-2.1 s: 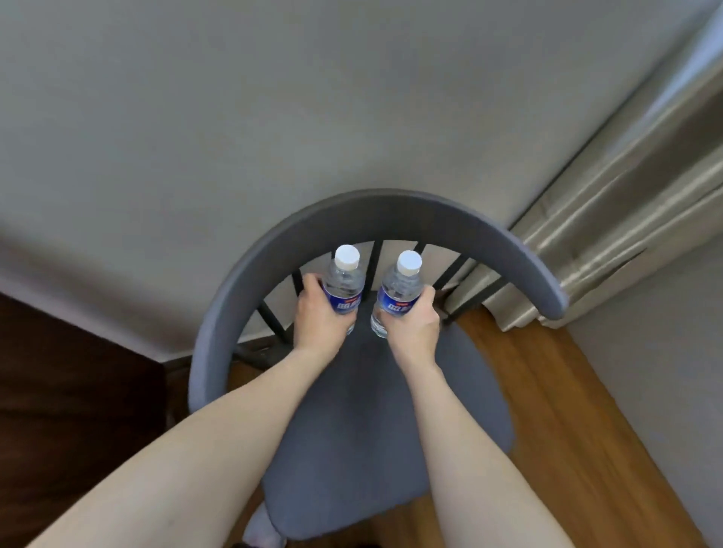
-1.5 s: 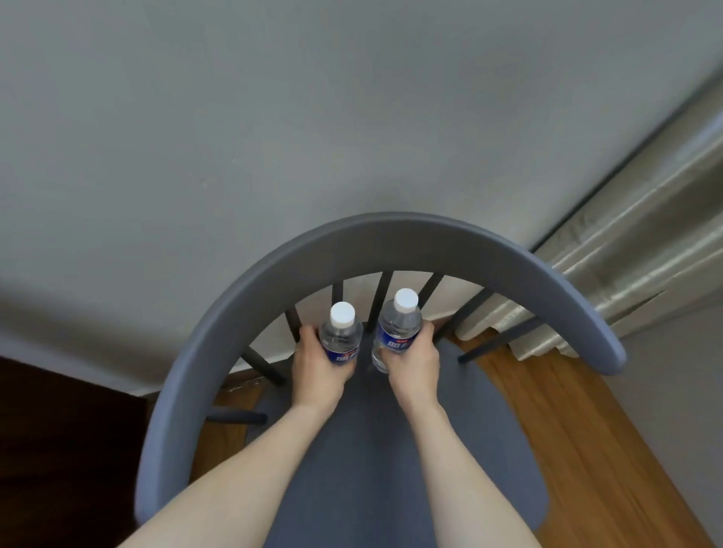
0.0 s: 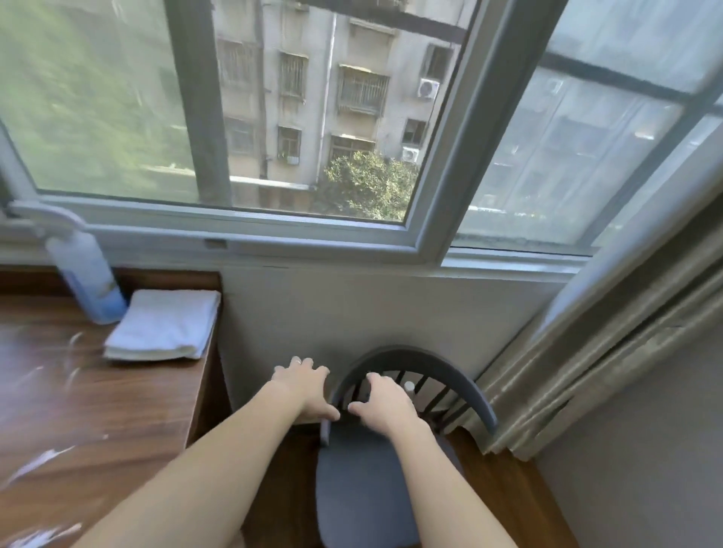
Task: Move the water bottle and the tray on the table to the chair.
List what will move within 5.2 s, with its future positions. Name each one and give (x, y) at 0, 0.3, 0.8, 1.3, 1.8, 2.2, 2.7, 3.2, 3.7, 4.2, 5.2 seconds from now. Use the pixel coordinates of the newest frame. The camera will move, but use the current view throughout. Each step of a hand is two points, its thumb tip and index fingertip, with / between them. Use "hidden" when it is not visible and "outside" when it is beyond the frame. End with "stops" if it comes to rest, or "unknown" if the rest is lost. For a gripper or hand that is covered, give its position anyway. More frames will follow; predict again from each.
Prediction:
left hand: (339, 411)/(324, 369) (222, 393)/(213, 344) outside outside outside outside outside outside outside outside outside
right hand: (351, 402)/(369, 378) (251, 387)/(282, 351) outside/(54, 354) outside outside outside outside outside outside outside outside

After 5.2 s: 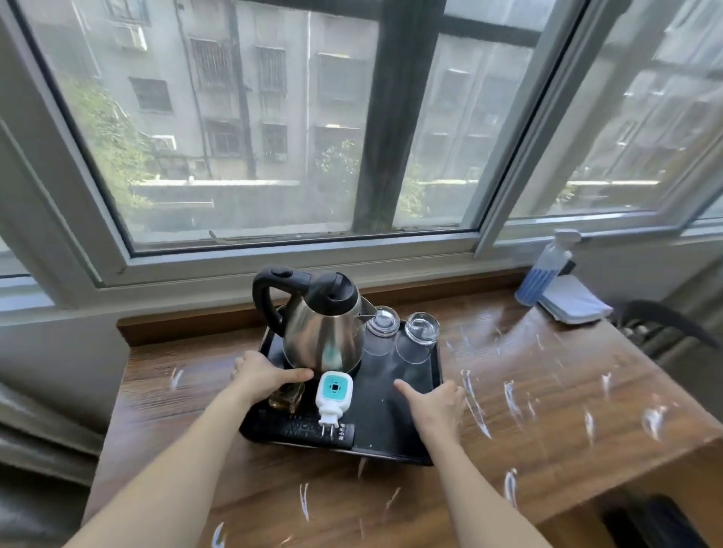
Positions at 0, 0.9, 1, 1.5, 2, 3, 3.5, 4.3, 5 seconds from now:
black tray with kettle and glasses: (346, 392) (646, 399) (661, 397) outside outside outside (717, 388) (650, 394) (642, 399)
left hand: (317, 372)/(259, 362) (645, 378)/(567, 372) (661, 377)/(581, 363) outside/(652, 346) outside/(711, 368) outside/(708, 368) (708, 384)/(670, 396) (650, 397)/(625, 401) (641, 399)/(607, 407)
right hand: (397, 379)/(442, 389) (712, 404)/outside outside outside outside outside outside (664, 387)/(669, 381) (658, 393)/(663, 386)

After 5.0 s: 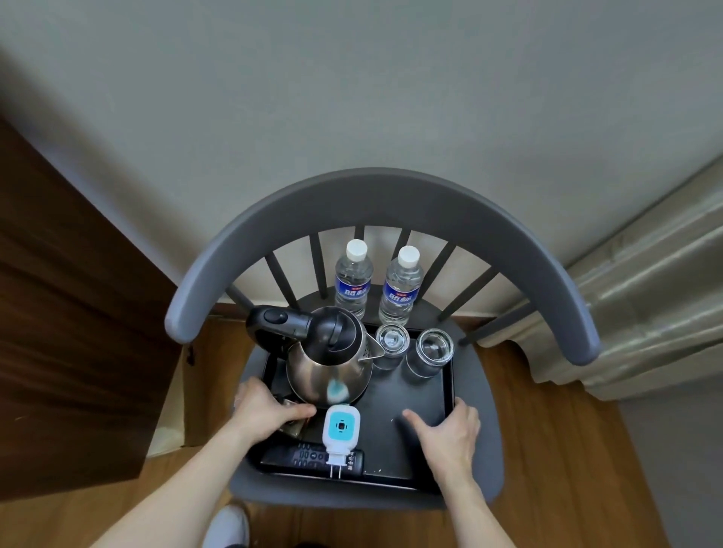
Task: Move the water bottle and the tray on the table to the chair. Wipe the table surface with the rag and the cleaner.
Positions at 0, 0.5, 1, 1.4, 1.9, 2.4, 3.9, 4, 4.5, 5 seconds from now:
black tray with kettle and glasses: (355, 410) (350, 392) stops
left hand: (313, 411)/(279, 399) (320, 395)/(261, 362) (367, 334)/(269, 278) (603, 170)/(266, 86) unknown
right hand: (402, 413)/(455, 403) (408, 396)/(456, 389) (448, 345)/(513, 318) (701, 272)/outside unknown

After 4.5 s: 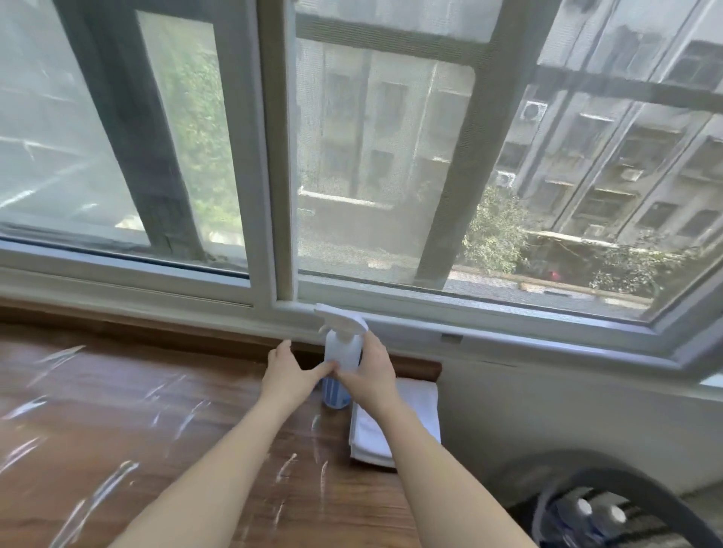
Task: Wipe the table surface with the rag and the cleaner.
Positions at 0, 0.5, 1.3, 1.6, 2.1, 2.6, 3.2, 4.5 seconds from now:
spray cleaner bottle: (341, 359) (351, 361) (482, 414) (484, 431) (476, 433) (479, 437) (403, 425) (61, 490)
folded white rag: (395, 420) (395, 420) (398, 422) (394, 423) (396, 441) (388, 446) (311, 415) outside
left hand: (336, 359)/(286, 338) (316, 368)/(285, 347) (426, 431)/(397, 376) (443, 432)/(404, 382) (440, 444)/(423, 397) (431, 433)/(414, 400) (355, 407)/(337, 374) outside
right hand: (327, 365)/(349, 340) (333, 355)/(354, 337) (465, 372)/(485, 365) (477, 374)/(483, 378) (463, 386)/(472, 387) (462, 391)/(473, 395) (386, 380)/(402, 382) outside/(15, 429)

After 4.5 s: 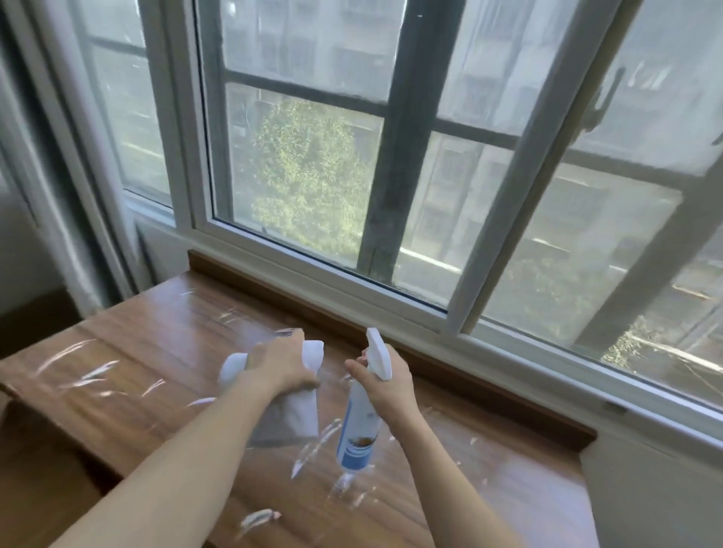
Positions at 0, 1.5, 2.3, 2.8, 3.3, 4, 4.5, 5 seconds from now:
spray cleaner bottle: (364, 409) (189, 307) (153, 320) (128, 312) (133, 312) (158, 295) (166, 294) (165, 290)
folded white rag: (275, 392) (113, 272) (85, 272) (86, 273) (96, 273) (140, 275) (139, 276) (149, 279)
left hand: (316, 376)/(300, 345) (165, 281)/(156, 265) (135, 288)/(134, 272) (133, 292)/(137, 277) (140, 292)/(145, 278) (185, 294)/(188, 278) (176, 299)/(187, 280) (186, 294)/(189, 288)
right hand: (346, 361)/(362, 360) (186, 270)/(195, 273) (158, 283)/(162, 288) (141, 276)/(147, 283) (151, 282)/(151, 283) (173, 269)/(174, 274) (178, 267)/(184, 275) (176, 268)/(181, 271)

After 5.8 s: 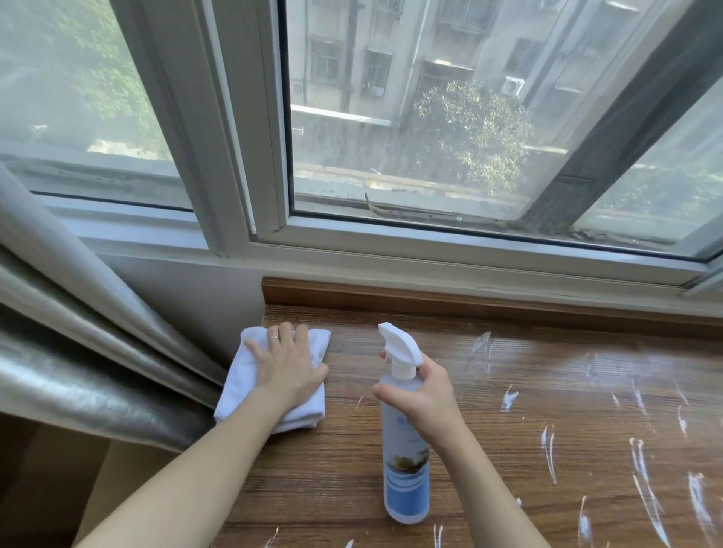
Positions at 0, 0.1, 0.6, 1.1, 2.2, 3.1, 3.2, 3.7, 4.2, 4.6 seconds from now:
spray cleaner bottle: (404, 433) (406, 432) (402, 429) (397, 431) (402, 455) outside outside outside outside outside
folded white rag: (275, 379) (277, 362) (268, 393) (277, 362) (270, 412) (257, 436) (255, 444) (257, 442) outside (247, 491)
left hand: (319, 359)/(302, 335) (321, 345)/(304, 320) (316, 393)/(302, 354) (318, 347)/(304, 324) (313, 405)/(300, 381) (308, 425)/(297, 385) (308, 429)/(296, 389) (309, 427)/(298, 385) outside/(276, 507) (302, 461)/(286, 431)
right hand: (373, 389)/(379, 362) (378, 388)/(382, 361) (373, 381)/(379, 363) (362, 385)/(370, 358) (365, 408)/(374, 387) outside outside outside outside outside

